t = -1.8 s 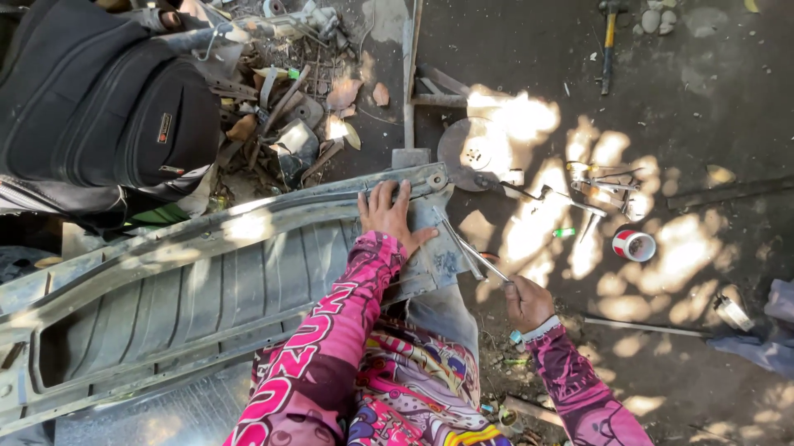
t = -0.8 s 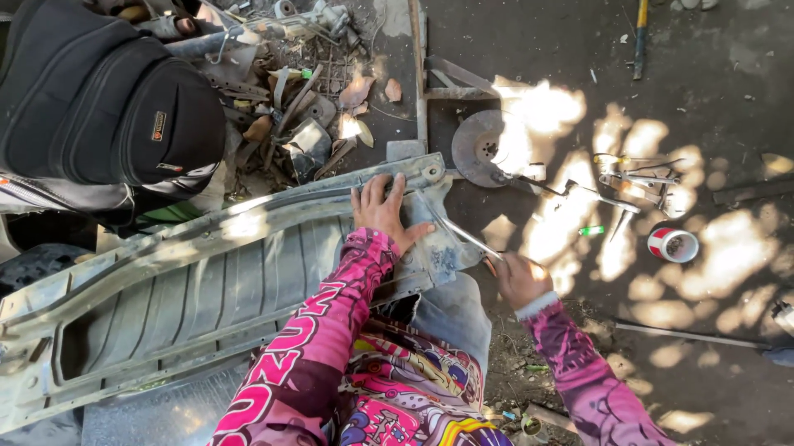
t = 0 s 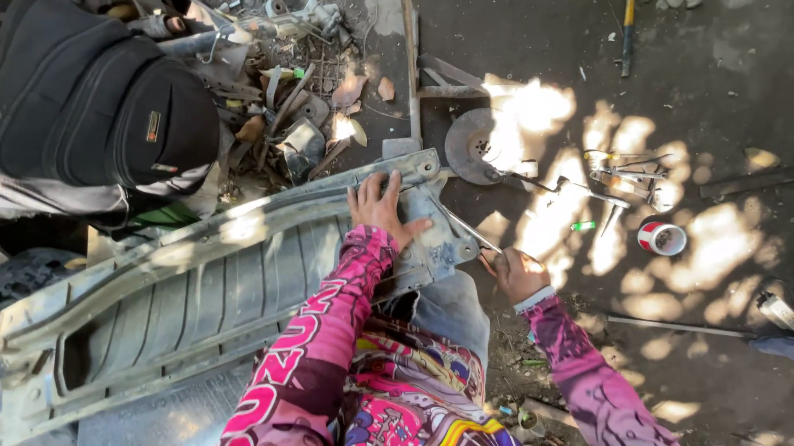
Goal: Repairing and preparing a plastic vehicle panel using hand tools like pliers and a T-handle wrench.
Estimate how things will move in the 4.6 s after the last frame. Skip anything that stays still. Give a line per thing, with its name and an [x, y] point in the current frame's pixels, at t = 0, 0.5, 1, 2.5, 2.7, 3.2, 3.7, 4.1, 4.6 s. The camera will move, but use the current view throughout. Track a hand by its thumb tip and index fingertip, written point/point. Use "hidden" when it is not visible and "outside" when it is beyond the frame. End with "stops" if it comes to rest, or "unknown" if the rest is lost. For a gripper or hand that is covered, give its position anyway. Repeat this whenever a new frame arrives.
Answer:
gray ribbed plastic vehicle panel: [233, 285] [235, 283] [228, 287] [222, 288] [215, 297] [286, 278] [278, 291] [281, 346] [313, 311]
metal T-handle wrench: [466, 228] [467, 229] [483, 251] [506, 215] [497, 226] [511, 216] [516, 248] [584, 155] [344, 124]
left hand: [430, 223]/[393, 170] [431, 227]/[395, 172] [427, 222]/[392, 168] [422, 216]/[382, 165] [424, 218]/[383, 166] [346, 227]/[315, 197] [253, 268]/[224, 213] [176, 293]/[73, 146] [262, 261]/[262, 211]
right hand: [506, 264]/[507, 258] [499, 254]/[500, 255] [502, 260]/[504, 262] [478, 269]/[486, 263] [427, 256]/[442, 240] [423, 283]/[431, 263] [362, 366]/[395, 322] [422, 410]/[444, 325] [388, 342]/[406, 295]

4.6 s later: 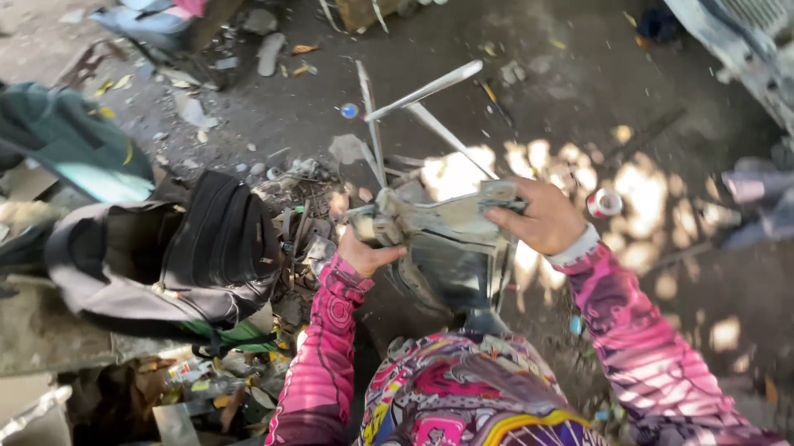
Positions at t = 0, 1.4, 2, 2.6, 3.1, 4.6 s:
gray ribbed plastic vehicle panel: [447, 248] [454, 228] [457, 224] [540, 316] [635, 383] [628, 331]
metal T-handle wrench: [440, 130] [561, 107] [602, 102] [707, 231] outside outside
left hand: [403, 251]/[394, 224] [422, 216]/[420, 198] [401, 221]/[407, 186] [548, 439]/[553, 362] [516, 433]/[526, 402] [561, 236]/[561, 237]
right hand: [492, 213]/[488, 193] [527, 210]/[530, 183] [517, 215]/[540, 183] [567, 392]/[577, 334] outside [736, 385]/[712, 363]

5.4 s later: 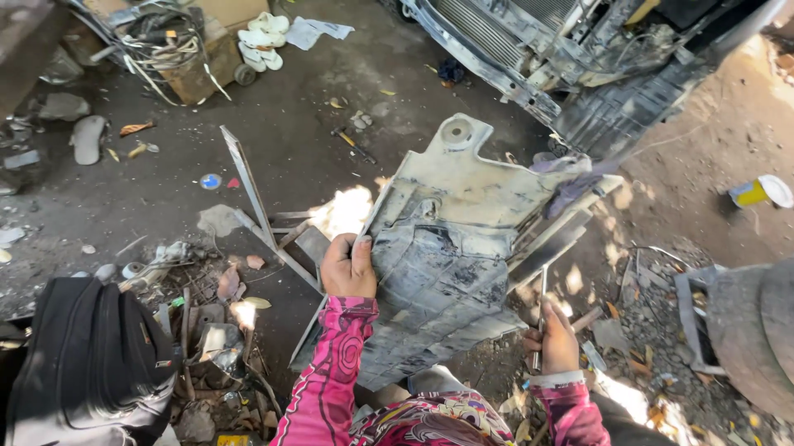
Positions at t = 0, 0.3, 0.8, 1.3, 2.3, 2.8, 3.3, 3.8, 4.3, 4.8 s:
gray ribbed plastic vehicle panel: [440, 254] [414, 241] [374, 227] [350, 237] [287, 297] [266, 322] [349, 288] [355, 287] [355, 265] [349, 251]
metal T-handle wrench: [543, 282] [568, 260] [533, 249] [479, 292] [453, 280] [469, 253] [442, 250] [414, 247] stops
left hand: [363, 236]/[362, 244] [334, 235]/[335, 247] [284, 224]/[298, 243] [265, 263]/[265, 261] [238, 332]/[242, 329] [219, 376]/[221, 372] [282, 336]/[272, 331] [280, 286]/[273, 280] [363, 284]/[322, 257] [357, 275]/[336, 257]
right hand: [548, 305]/[541, 297] [552, 301]/[568, 283] [521, 303]/[512, 289] [491, 318]/[486, 323] [465, 292]/[458, 302] [459, 270]/[465, 262] [459, 255]/[432, 238] [406, 280]/[402, 275] [395, 273]/[395, 267] [401, 235]/[382, 228]

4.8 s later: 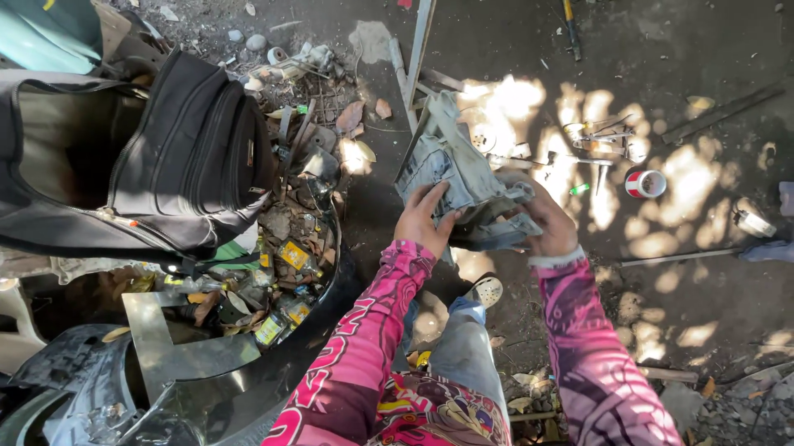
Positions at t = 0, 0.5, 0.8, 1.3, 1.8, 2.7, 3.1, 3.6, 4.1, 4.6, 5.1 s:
gray ribbed plastic vehicle panel: [462, 180] [453, 171] [449, 172] [443, 171] [442, 170] [434, 180] [397, 207] [399, 212] [386, 193] [377, 205] [408, 215]
left hand: [455, 214]/[443, 181] [442, 208]/[438, 182] [440, 216]/[440, 192] [446, 237]/[430, 199] [447, 236]/[441, 198] [432, 240]/[429, 209] [378, 253]/[370, 225] [392, 397]/[384, 389] [404, 259]/[383, 249] [366, 250]/[358, 247] [377, 270]/[368, 261]
right hand: [534, 197]/[514, 171] [498, 215]/[500, 224] [496, 210]/[493, 210] [481, 209]/[480, 204] [476, 203]/[480, 192] [463, 214]/[463, 204] [409, 253]/[412, 230] [382, 260]/[402, 236] [388, 253]/[386, 211] [410, 235]/[415, 204] [448, 213]/[449, 182]

